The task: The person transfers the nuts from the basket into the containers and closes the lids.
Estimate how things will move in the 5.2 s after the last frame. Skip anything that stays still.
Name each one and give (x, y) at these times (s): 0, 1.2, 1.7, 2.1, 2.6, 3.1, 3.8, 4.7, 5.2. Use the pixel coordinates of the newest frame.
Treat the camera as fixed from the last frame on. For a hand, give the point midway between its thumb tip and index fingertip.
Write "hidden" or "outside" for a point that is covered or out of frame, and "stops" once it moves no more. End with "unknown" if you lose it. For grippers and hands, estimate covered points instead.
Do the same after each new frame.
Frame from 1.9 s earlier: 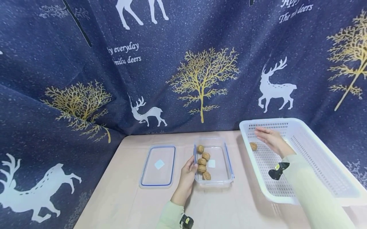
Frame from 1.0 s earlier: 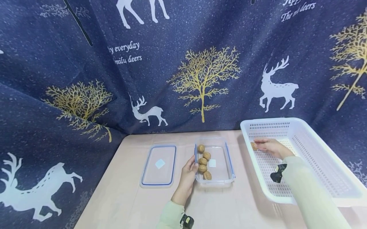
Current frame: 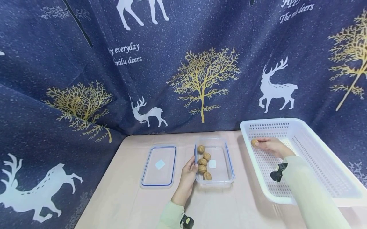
brown walnut: (255, 142) (258, 131) (257, 128) (255, 123) (248, 120) (235, 121) (220, 131) (209, 150) (208, 156)
right hand: (255, 143) (257, 131) (259, 128) (256, 122) (249, 119) (238, 121) (223, 132) (210, 150) (209, 156)

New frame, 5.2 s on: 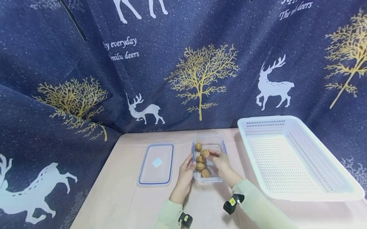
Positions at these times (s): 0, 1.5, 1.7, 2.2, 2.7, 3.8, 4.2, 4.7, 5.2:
brown walnut: (206, 154) (213, 173) stops
left hand: (194, 159) (194, 159) (193, 159) (190, 158) (181, 156) (147, 157) (144, 160) stops
right hand: (207, 154) (208, 155) (208, 154) (206, 150) (196, 147) (170, 161) (170, 163) stops

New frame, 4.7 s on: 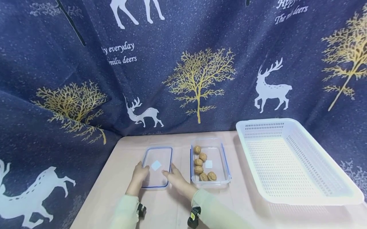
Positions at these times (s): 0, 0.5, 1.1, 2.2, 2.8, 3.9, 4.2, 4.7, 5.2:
clear plastic lid with blue rim: (156, 167) (156, 166) (159, 161) (171, 152) (182, 144) (197, 137) (199, 136) (199, 136) (202, 140)
left hand: (142, 165) (142, 165) (142, 160) (154, 154) (163, 147) (179, 141) stops
right hand: (166, 168) (166, 167) (170, 161) (187, 150) (199, 142) (218, 131) (220, 130) (223, 133) (226, 138)

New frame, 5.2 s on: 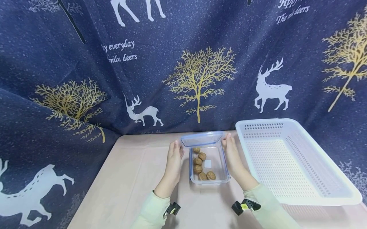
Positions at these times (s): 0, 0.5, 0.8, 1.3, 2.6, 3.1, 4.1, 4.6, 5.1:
clear plastic lid with blue rim: (202, 139) (205, 150) (205, 155) (206, 157) (208, 159) stops
left hand: (178, 141) (184, 149) (186, 151) (188, 154) (192, 155) (192, 156) (187, 161) (190, 160) (191, 159)
right hand: (226, 138) (221, 144) (222, 147) (221, 150) (223, 152) (225, 153) (230, 157) (228, 156) (225, 157)

